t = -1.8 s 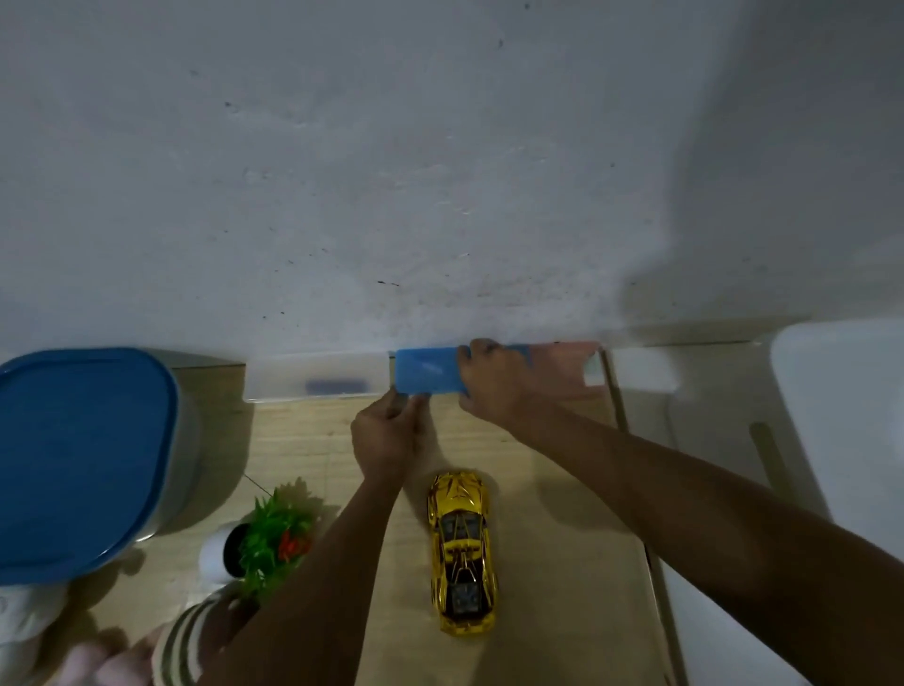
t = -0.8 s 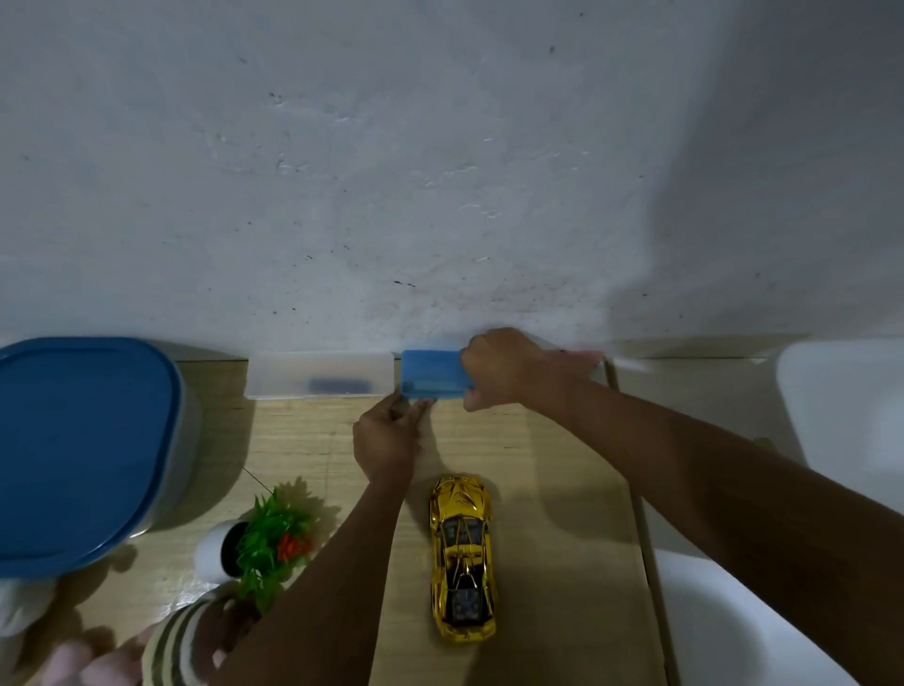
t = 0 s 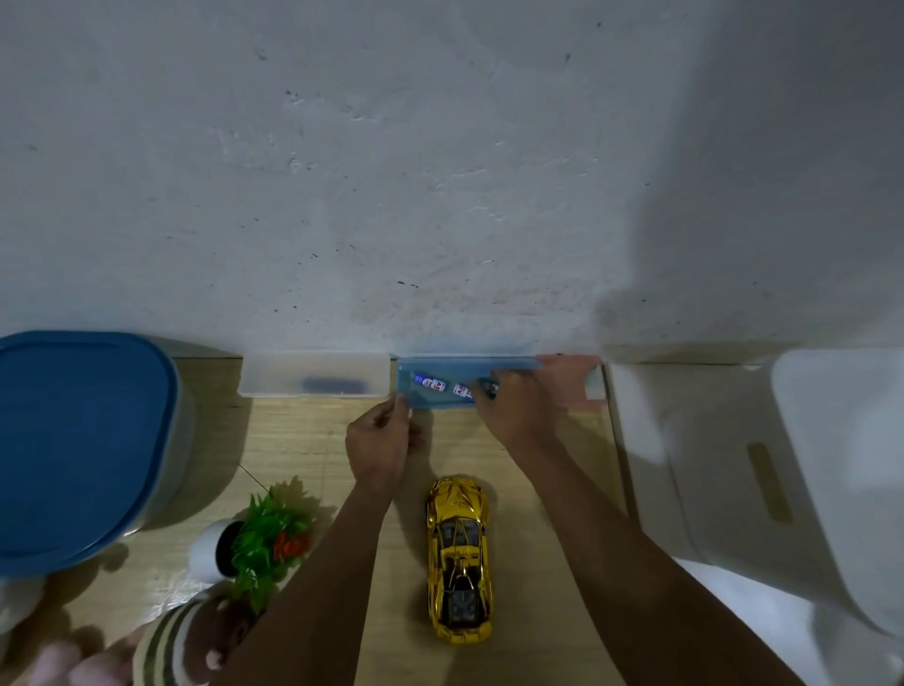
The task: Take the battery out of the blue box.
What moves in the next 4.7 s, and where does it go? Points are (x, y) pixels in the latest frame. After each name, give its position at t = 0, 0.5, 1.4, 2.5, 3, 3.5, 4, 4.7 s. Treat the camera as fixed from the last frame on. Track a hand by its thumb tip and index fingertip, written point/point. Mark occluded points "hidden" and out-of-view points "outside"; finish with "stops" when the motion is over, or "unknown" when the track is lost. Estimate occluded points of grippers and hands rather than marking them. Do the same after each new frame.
bunch of blue batteries: (452, 388) (433, 388) (428, 377) (527, 427) (489, 421) (485, 417) (486, 420) hidden
left hand: (402, 397)/(410, 404) (398, 396)/(412, 410) (399, 394)/(413, 408) (435, 423)/(428, 403) (426, 408)/(424, 403) (433, 393)/(417, 378) (435, 392)/(415, 376) (357, 406)/(310, 353)
right hand: (476, 379)/(490, 387) (448, 387)/(448, 400) (416, 376)/(424, 370) (503, 417)/(499, 426) (480, 422)/(481, 406) (492, 428)/(488, 398) (497, 451)/(493, 422) (421, 401)/(421, 393)

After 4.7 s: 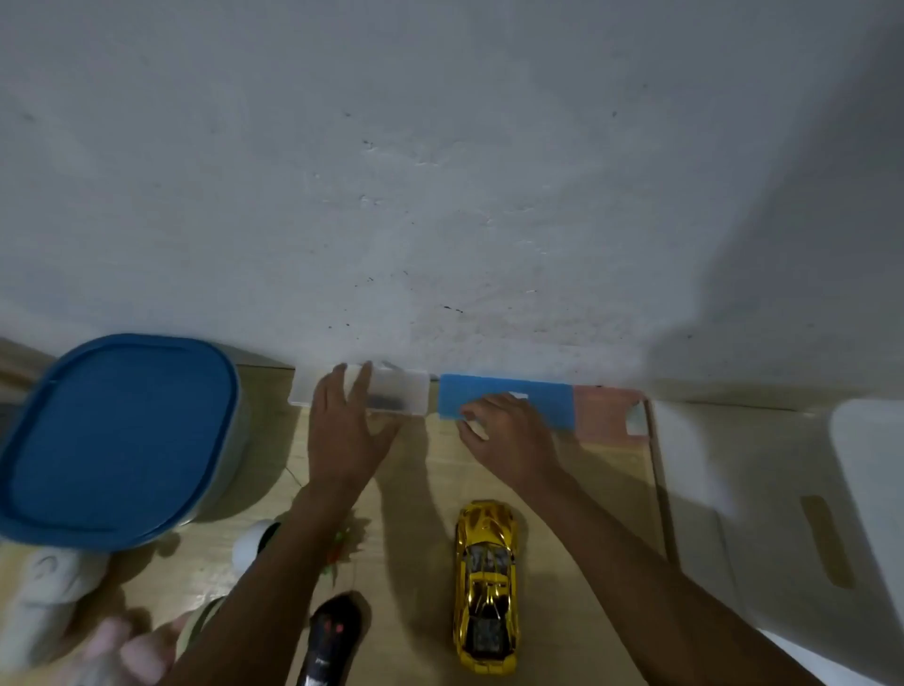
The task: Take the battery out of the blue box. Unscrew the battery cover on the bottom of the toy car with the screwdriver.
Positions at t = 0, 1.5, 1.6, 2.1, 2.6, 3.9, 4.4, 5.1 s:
clear plastic box: (362, 389) (357, 394) (358, 394) (358, 394) (351, 409) stops
black-handled screwdriver: (380, 402) (380, 402) (380, 402) (364, 417) (375, 407) (576, 555) (509, 560) (516, 556)
gold toy car: (486, 586) (486, 586) (486, 586) (486, 586) (486, 586) (478, 576) (457, 588) (475, 624)
black battery cover: hidden hidden hidden hidden hidden hidden (462, 571) (478, 606)
left hand: (402, 423)/(362, 368) (306, 397)/(316, 413) (302, 405)/(314, 415) (302, 412)/(315, 425) (303, 414)/(315, 426) (493, 579)/(475, 546) (441, 539)/(486, 542) (458, 573)/(496, 547)
right hand: (464, 423)/(464, 415) (383, 370)/(387, 368) (381, 365)/(390, 368) (364, 417)/(373, 395) (372, 414)/(373, 398) (541, 541)/(540, 570) (463, 581)/(461, 520) (470, 582)/(469, 581)

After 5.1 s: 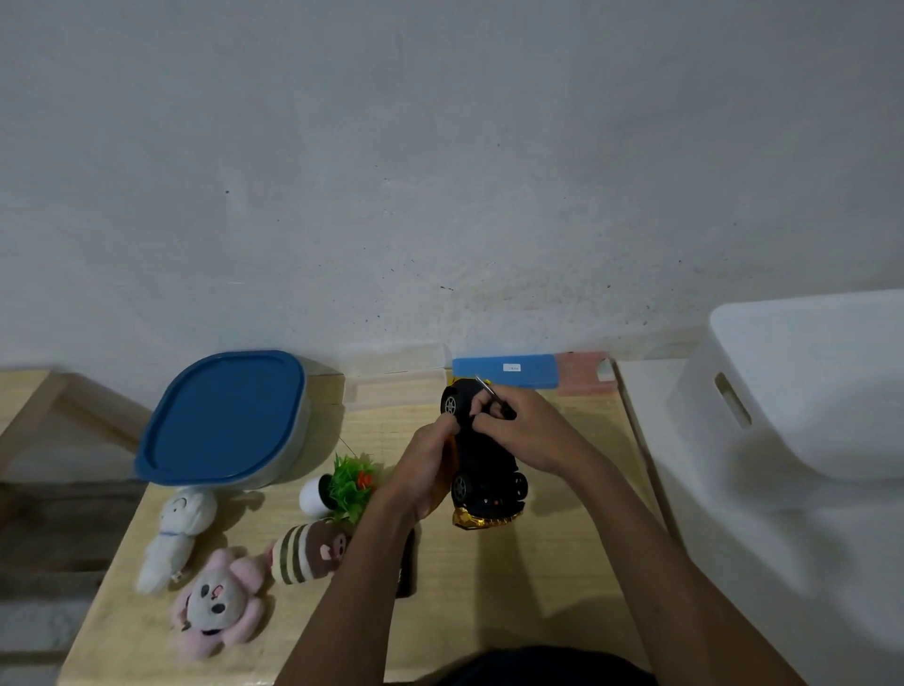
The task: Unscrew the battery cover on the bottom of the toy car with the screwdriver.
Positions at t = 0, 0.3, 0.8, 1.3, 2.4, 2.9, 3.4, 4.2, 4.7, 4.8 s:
gold toy car: (482, 453) (475, 444) (460, 428) (459, 426) (434, 409) (429, 412) (434, 417) (441, 421) stops
black battery cover: (484, 451) (479, 440) (465, 424) (466, 425) (446, 409) (441, 410) (446, 415) (453, 420) stops
left hand: (466, 421)/(493, 420) (459, 417)/(485, 414) (450, 414)/(471, 408) (452, 417)/(467, 404) (437, 408)/(446, 391) (434, 410)/(441, 390) (438, 415)/(445, 397) (442, 416)/(452, 398) stops
right hand: (473, 418)/(473, 420) (498, 397)/(472, 401) (503, 400)/(497, 413) (504, 402)/(499, 412) (498, 391)/(513, 408) (502, 370)/(510, 393) (489, 392)/(506, 401) (494, 384)/(518, 410) (492, 391)/(487, 381) (486, 392)/(501, 397)

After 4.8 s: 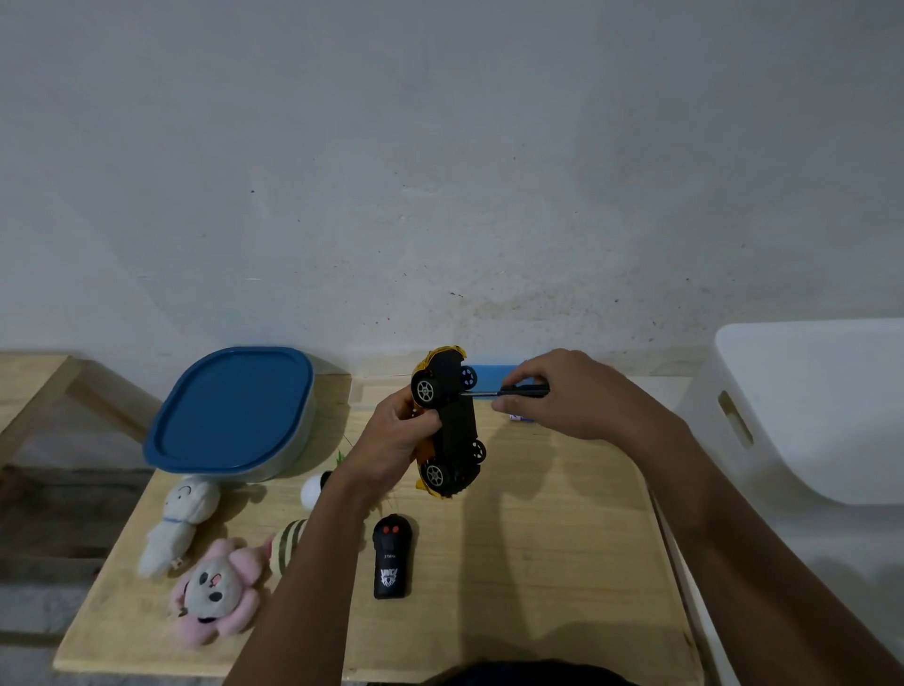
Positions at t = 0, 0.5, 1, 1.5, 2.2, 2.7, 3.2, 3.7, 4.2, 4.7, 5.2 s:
left hand: (450, 414)/(460, 399) (449, 414)/(460, 397) (446, 415)/(459, 398) (448, 411)/(459, 395) (448, 409)/(461, 395) (447, 414)/(461, 397) (452, 414)/(463, 400) (451, 412)/(455, 366) stops
right hand: (491, 395)/(506, 402) (500, 382)/(540, 415) (499, 383)/(520, 402) (495, 396)/(506, 385) (493, 383)/(511, 391) (498, 397)/(494, 381) (497, 400)/(502, 390) (497, 392)/(496, 377) (509, 399)/(496, 380) (500, 407)/(504, 388) (491, 391)/(516, 407)

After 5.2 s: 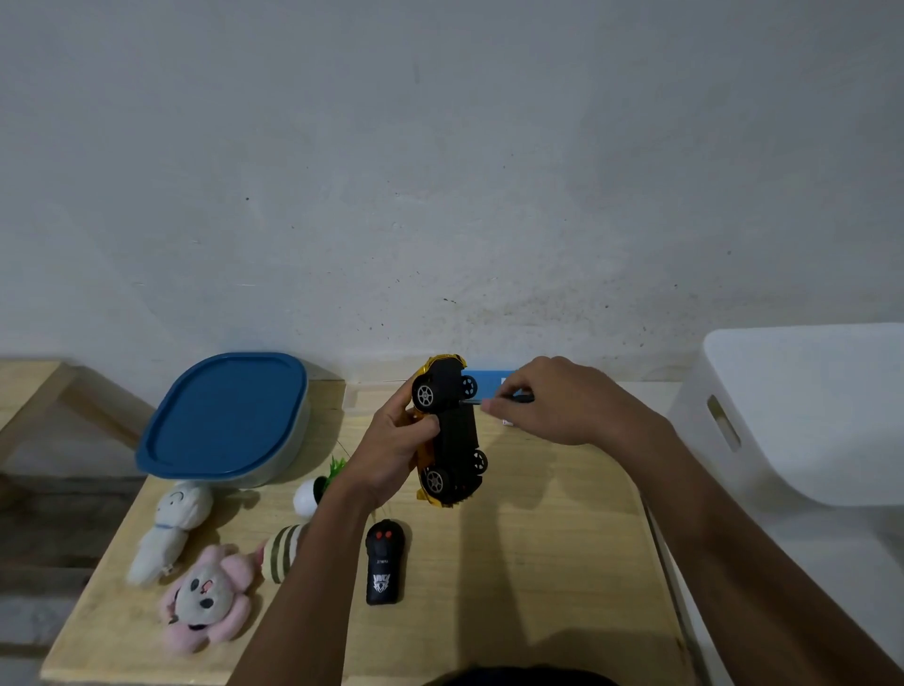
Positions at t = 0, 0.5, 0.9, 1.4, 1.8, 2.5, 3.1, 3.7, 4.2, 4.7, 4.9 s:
right hand: (484, 398)/(510, 413) (488, 394)/(530, 419) (492, 388)/(533, 417) (494, 397)/(506, 403) (492, 396)/(524, 410) (488, 407)/(498, 393) (497, 402)/(496, 406) (499, 412)/(491, 398) (488, 395)/(499, 404) (488, 398)/(497, 399) (492, 408)/(485, 394)

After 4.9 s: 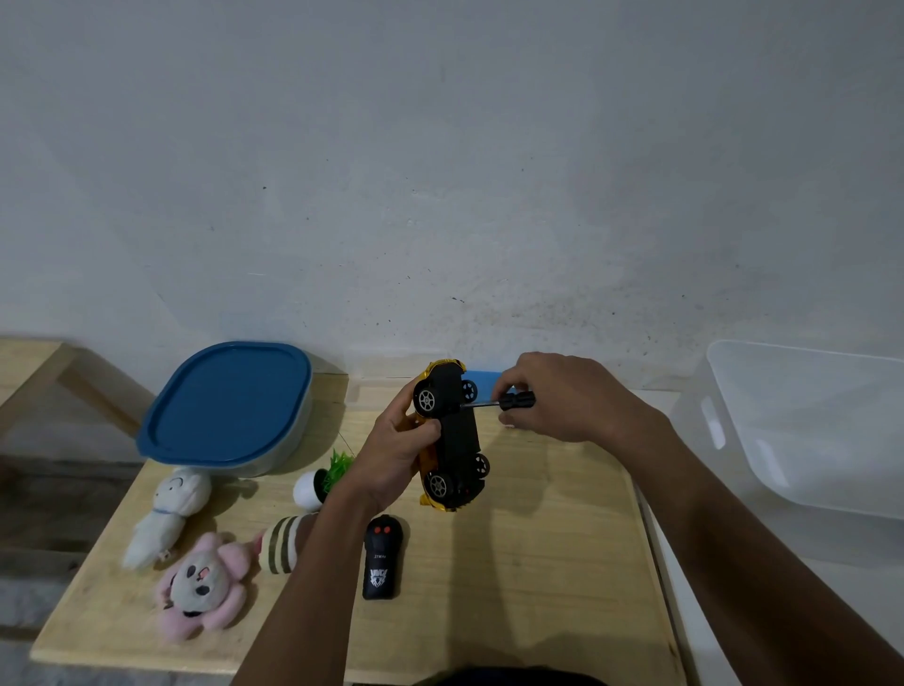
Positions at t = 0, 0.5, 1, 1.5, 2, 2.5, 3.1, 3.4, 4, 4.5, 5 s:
black-handled screwdriver: (503, 402) (501, 399) (503, 396) (500, 397) (501, 401) (502, 398) (501, 402) (498, 400) (513, 400) (504, 400) (572, 437)
black battery cover: (459, 431) (460, 430) (459, 430) (459, 431) (459, 430) (460, 432) (459, 434) (456, 432) (453, 434) (456, 442) (528, 452)
left hand: (446, 426)/(448, 378) (445, 425)/(455, 388) (442, 424)/(454, 388) (447, 426)/(456, 384) (447, 426)/(458, 386) (447, 426)/(456, 387) (450, 429)/(458, 391) (449, 427)/(454, 392) (443, 423)/(455, 398) (443, 416)/(460, 399) (438, 431)/(454, 413)
right hand: (496, 410)/(490, 396) (498, 407)/(485, 390) (496, 402)/(494, 393) (490, 392)/(515, 406) (494, 392)/(535, 416) (502, 398)/(496, 385) (492, 407)/(488, 394) (483, 392)/(516, 411) (490, 410)/(509, 406) (469, 425)/(477, 421) (543, 433)/(539, 448)

